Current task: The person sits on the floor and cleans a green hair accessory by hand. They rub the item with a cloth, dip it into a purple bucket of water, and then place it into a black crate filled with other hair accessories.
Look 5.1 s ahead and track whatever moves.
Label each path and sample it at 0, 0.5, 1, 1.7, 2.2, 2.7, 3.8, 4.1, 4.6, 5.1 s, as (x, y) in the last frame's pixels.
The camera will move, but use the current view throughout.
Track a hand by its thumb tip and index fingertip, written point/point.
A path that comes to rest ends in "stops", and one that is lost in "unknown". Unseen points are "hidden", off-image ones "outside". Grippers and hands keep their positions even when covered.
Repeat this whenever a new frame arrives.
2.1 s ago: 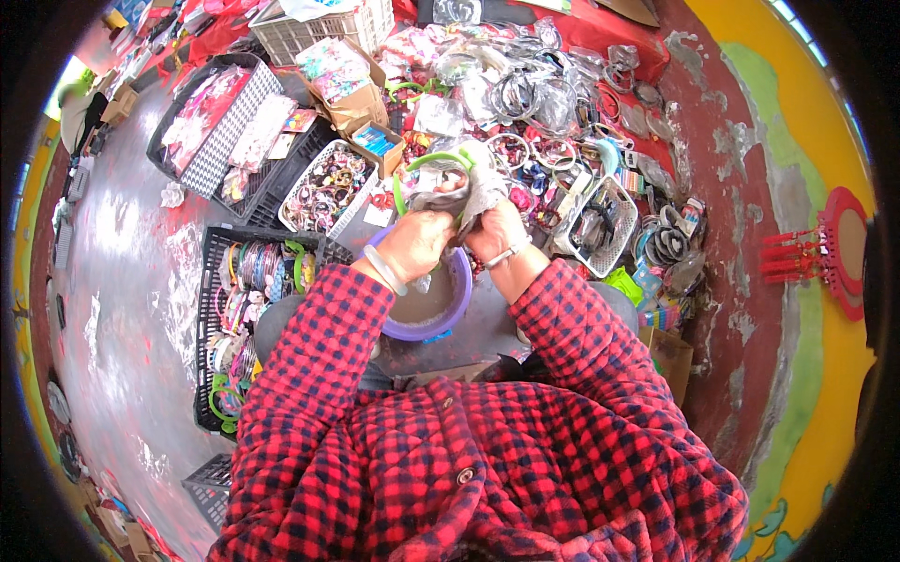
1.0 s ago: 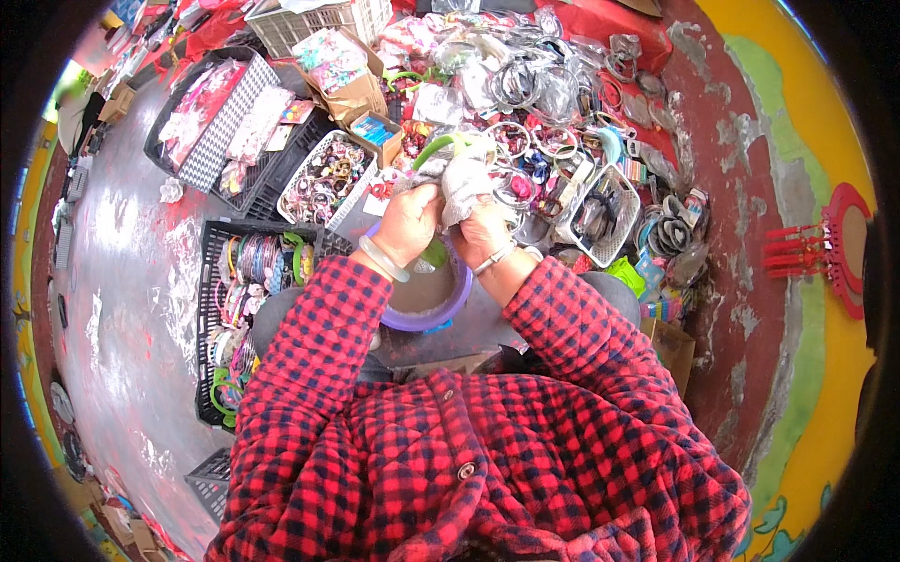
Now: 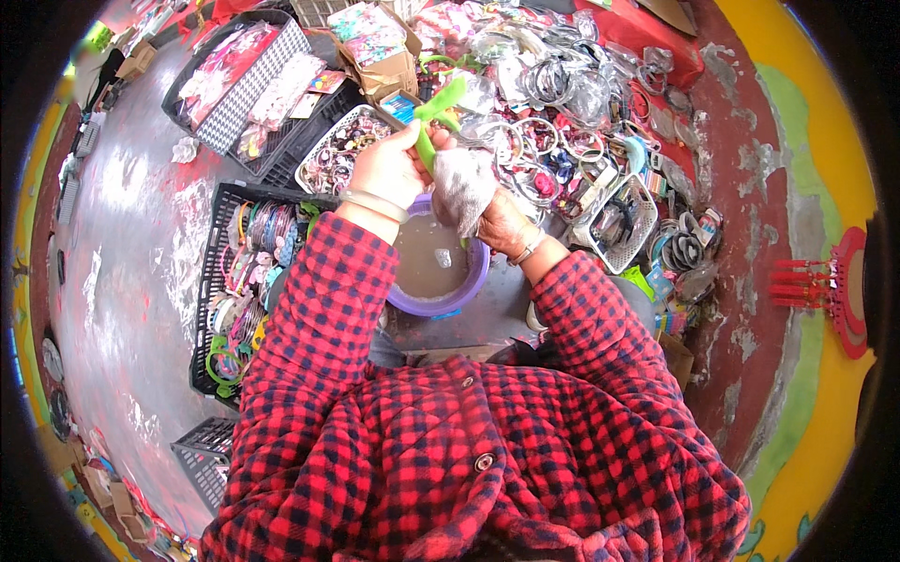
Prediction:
green headband with ears: (430, 138) (439, 131) (412, 144) (436, 130) (478, 158) (502, 173) (505, 193) (432, 141) (435, 142) (418, 155)
grey cloth: (463, 187) (458, 205) (463, 225) (582, 144) (510, 159) (526, 173) (573, 163) (576, 146) (486, 162) (467, 189)
left hand: (411, 123)/(434, 124) (410, 119)/(427, 139) (387, 112)/(404, 135) (424, 132)/(455, 136) (490, 199)/(504, 191) (500, 231)/(507, 225) (490, 229)/(498, 223) (382, 119)/(401, 123) (449, 143)/(459, 126) (419, 135)/(431, 131)
right hand: (453, 191)/(436, 168) (461, 225)/(442, 203) (483, 236)/(478, 219) (637, 133)/(607, 112) (524, 149)/(505, 131) (546, 142)/(530, 140) (598, 129)/(588, 132) (605, 113)/(577, 106) (465, 153)/(466, 138) (437, 180)/(442, 157)

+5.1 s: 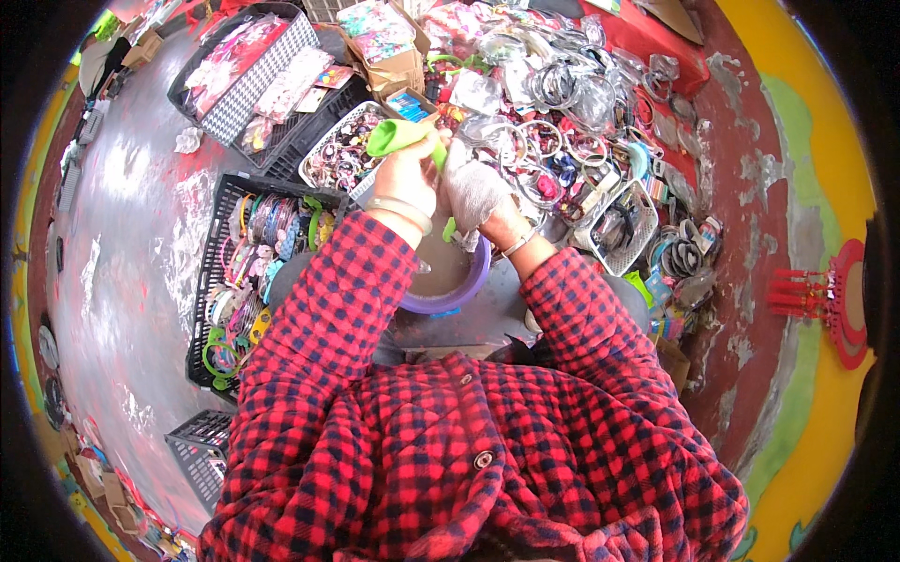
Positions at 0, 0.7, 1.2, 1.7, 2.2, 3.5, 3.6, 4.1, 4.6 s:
green headband with ears: (425, 152) (445, 157) (434, 157) (442, 164) (441, 164) (447, 149) (409, 138) (267, 159) (206, 370)
grey cloth: (472, 187) (489, 184) (477, 197) (493, 191) (486, 196) (484, 206) (482, 207) (495, 230) (506, 251)
left hand: (427, 132)/(439, 128) (460, 147)/(466, 139) (416, 117)/(433, 122) (424, 123)/(444, 129) (428, 125)/(445, 135) (431, 140)/(432, 125) (374, 114)/(384, 103) (285, 180)/(291, 178) (198, 373)/(201, 370)
right hand: (443, 177)/(448, 155) (461, 182)/(467, 179) (463, 184)/(460, 165) (469, 178)/(466, 159) (457, 172)/(450, 138) (464, 199)/(463, 184) (463, 205)/(457, 183) (481, 245)/(476, 227) (495, 277)/(494, 247)

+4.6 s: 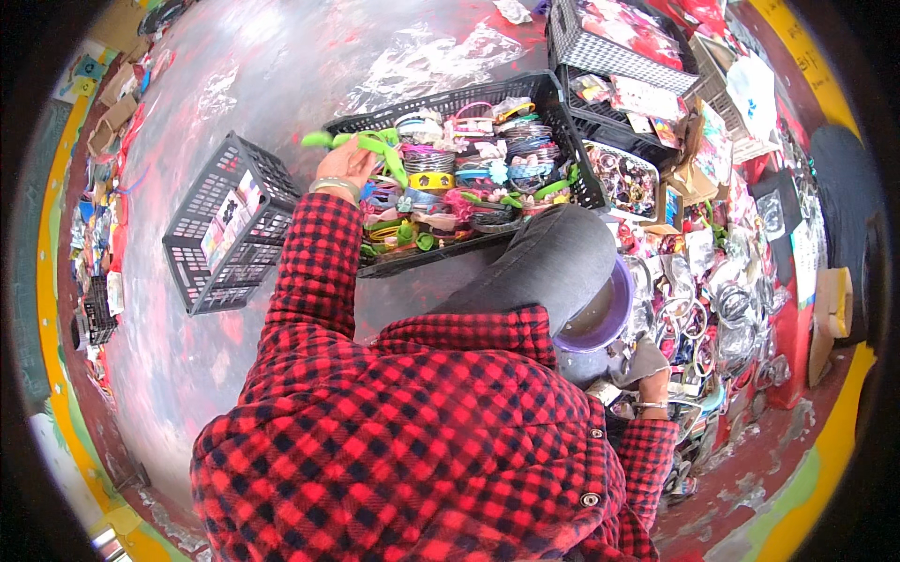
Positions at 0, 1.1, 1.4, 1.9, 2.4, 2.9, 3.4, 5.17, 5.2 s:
grey cloth: (643, 361) (626, 374) (623, 368) (622, 367) (619, 369) stops
green headband with ears: (380, 143) (380, 143) (380, 143) (380, 143) (382, 147) (372, 150) (380, 155) stops
left hand: (357, 139)/(360, 141) (364, 128)/(358, 139) (359, 135)/(365, 148) (362, 173)/(354, 187) (364, 169)/(362, 180) (352, 166)/(344, 170) (365, 163)/(356, 163) (362, 144)/(362, 135) (362, 144)/(362, 135)
right hand: (620, 366)/(639, 350) (619, 366)/(626, 358) (616, 358)/(621, 351) (617, 355)/(622, 347) (616, 360)/(620, 354) (612, 360)/(617, 355) (600, 372)/(615, 355) (597, 371)/(612, 355) (593, 372)/(611, 355)

